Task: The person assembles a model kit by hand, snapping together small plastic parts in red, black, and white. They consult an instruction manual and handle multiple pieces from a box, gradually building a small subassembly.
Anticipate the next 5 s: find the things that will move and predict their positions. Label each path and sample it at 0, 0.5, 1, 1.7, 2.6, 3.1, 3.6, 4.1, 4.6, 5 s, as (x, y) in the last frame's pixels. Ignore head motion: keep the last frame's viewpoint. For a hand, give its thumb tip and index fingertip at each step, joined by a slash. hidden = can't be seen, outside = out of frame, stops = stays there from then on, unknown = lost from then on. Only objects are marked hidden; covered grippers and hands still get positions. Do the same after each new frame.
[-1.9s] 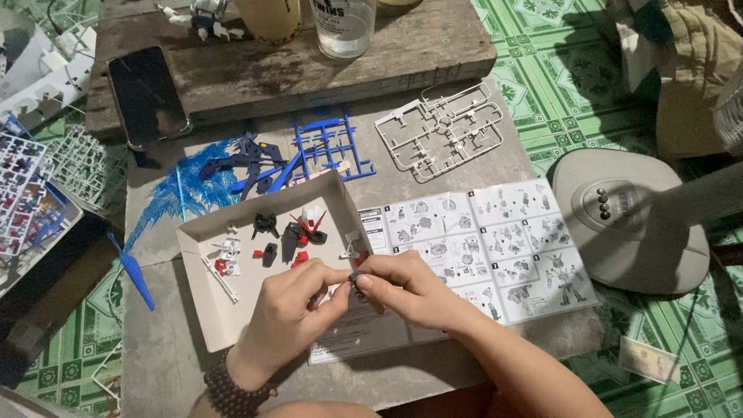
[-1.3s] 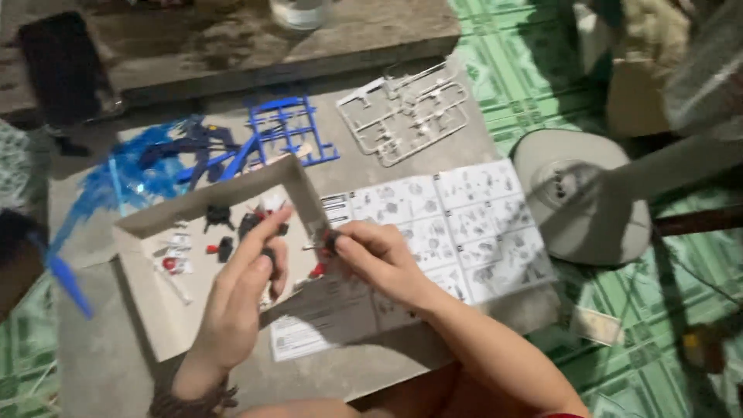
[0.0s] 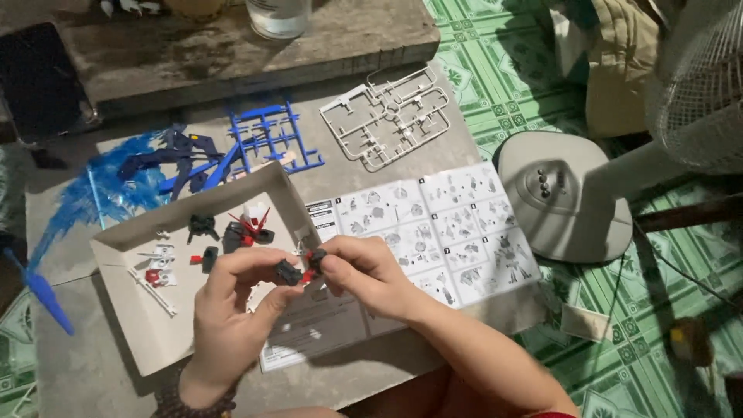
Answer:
round black plastic part: (288, 273) (279, 269) (301, 272) (298, 271) (302, 270) (303, 271) (302, 271) (302, 272) (299, 267) (286, 266)
left hand: (300, 296)/(278, 257) (286, 285)/(277, 260) (296, 283)/(299, 275) (296, 281)/(304, 276) (284, 270)/(307, 275) (285, 270)/(308, 276) (284, 269)/(308, 277) (287, 264)/(309, 280) (283, 268)/(307, 261) (275, 280)/(281, 254)
right hand: (327, 265)/(313, 270) (319, 273)/(314, 269) (318, 273)/(314, 274) (321, 272)/(310, 259) (316, 291)/(314, 258) (315, 294)/(311, 258) (313, 293)/(308, 258) (307, 285)/(303, 252) (324, 286)/(324, 250) (321, 279)/(314, 250)

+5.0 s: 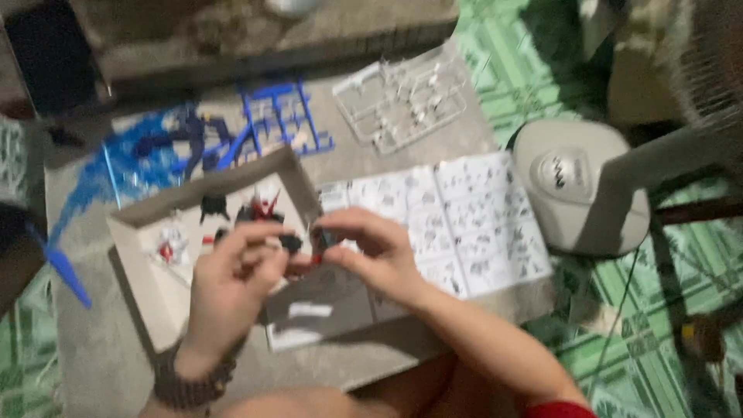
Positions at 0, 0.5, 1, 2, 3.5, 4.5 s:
round black plastic part: (290, 243) (309, 236) (309, 239) (310, 249) (310, 254) (303, 251)
left hand: (279, 257)/(285, 230) (305, 258)/(301, 223) (307, 262)/(304, 221) (310, 258)/(307, 232) (309, 257)/(310, 236) (304, 259)/(302, 229)

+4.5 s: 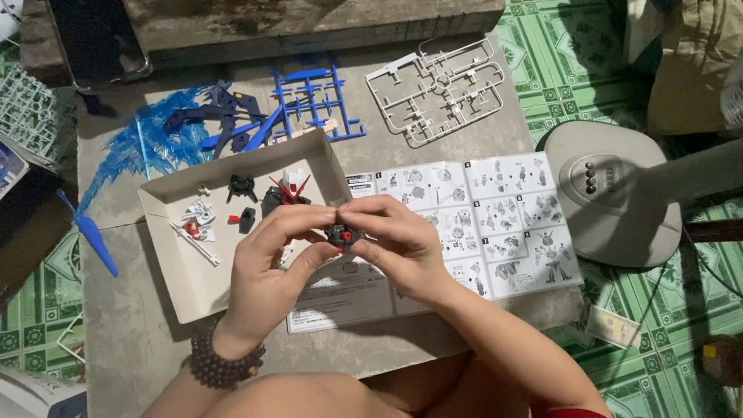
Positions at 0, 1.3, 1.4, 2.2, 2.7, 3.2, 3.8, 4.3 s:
black and red model subassembly: (345, 236) (346, 253) (346, 252) (344, 248) (347, 248) (337, 256) (356, 233) (354, 231)
round black plastic part: (334, 235) (349, 255) (349, 254) (338, 251) hidden hidden (267, 236) hidden
left hand: (335, 243)/(335, 212) (339, 272)/(334, 241) (341, 272)/(332, 232) (333, 272)/(322, 248) (347, 273)/(344, 234) (324, 269)/(335, 239) (284, 242)/(276, 219) (312, 239)/(302, 210)
right hand: (349, 242)/(343, 214) (335, 282)/(341, 227) (336, 280)/(343, 229) (338, 263)/(344, 227) (353, 255)/(342, 202) (345, 274)/(331, 230) (361, 241)/(353, 224) (359, 250)/(352, 218)

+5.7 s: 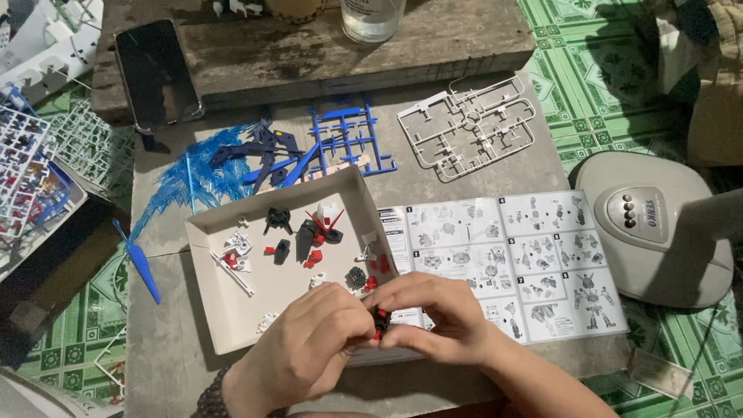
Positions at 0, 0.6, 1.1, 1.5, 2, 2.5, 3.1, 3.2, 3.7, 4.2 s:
black and red model subassembly: (380, 322) (382, 315) (386, 330) (386, 315) (374, 286) (384, 293) (378, 299) (379, 298) (388, 287) (395, 291)
left hand: (368, 338)/(368, 331) (378, 342)/(376, 329) (383, 340)/(378, 343) (376, 330)/(375, 325) (361, 314)/(357, 306) (370, 312)/(372, 294) (377, 320)/(371, 310) (377, 321)/(371, 312) (390, 309)/(386, 300) (387, 308)/(393, 297)
right hand: (385, 345)/(387, 310) (385, 334)/(379, 307) (388, 335)/(382, 324) (389, 324)/(381, 302) (378, 297)/(365, 285) (389, 300)/(376, 285) (384, 304)/(369, 294) (384, 305)/(369, 293) (386, 304)/(382, 311) (394, 310)/(393, 313)

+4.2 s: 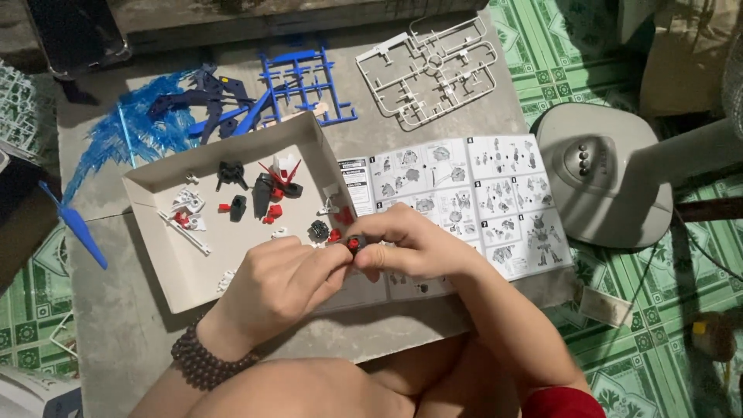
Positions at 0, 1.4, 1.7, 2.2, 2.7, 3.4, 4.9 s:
black and red model subassembly: (355, 245) (357, 243) (352, 253) (351, 271) (355, 268) (359, 260) (359, 257)
left hand: (348, 262)/(353, 251) (335, 254)/(333, 242) (337, 252)/(334, 246) (348, 254)/(353, 259) (330, 254)/(356, 247) (343, 266)/(353, 266) (341, 273)/(343, 270)
right hand: (355, 263)/(355, 268) (353, 259)/(335, 229) (341, 247)/(326, 225) (335, 257)/(330, 247) (347, 270)/(335, 249) (352, 262)/(340, 248) (361, 269)/(332, 250)

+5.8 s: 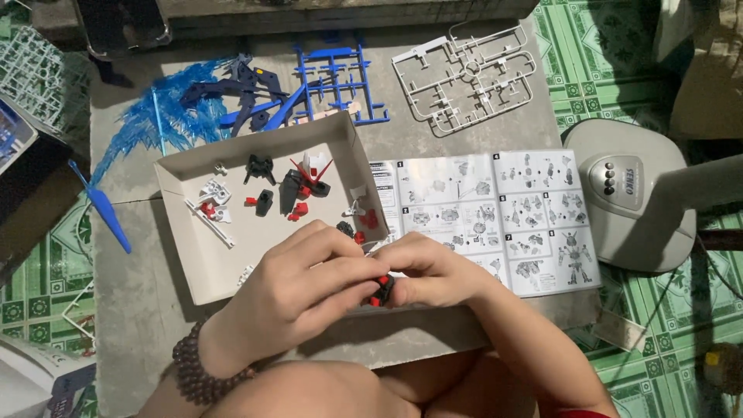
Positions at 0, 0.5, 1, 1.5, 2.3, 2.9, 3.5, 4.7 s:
black and red model subassembly: (380, 289) (377, 267) (372, 254) (371, 259) (373, 252) (368, 245) (363, 242) (376, 277)
left hand: (369, 290)/(381, 269) (360, 266)/(375, 247) (355, 252)/(365, 246) (356, 260)/(368, 240) (365, 266)/(362, 262) (364, 261)/(362, 252) (366, 253)/(356, 252) (363, 288)/(367, 271)
right hand: (394, 300)/(380, 298) (383, 249)/(370, 282) (378, 235)/(368, 271) (376, 270)/(363, 273) (364, 261)/(363, 230) (359, 246)/(359, 229) (357, 239)/(354, 225) (378, 290)/(368, 293)

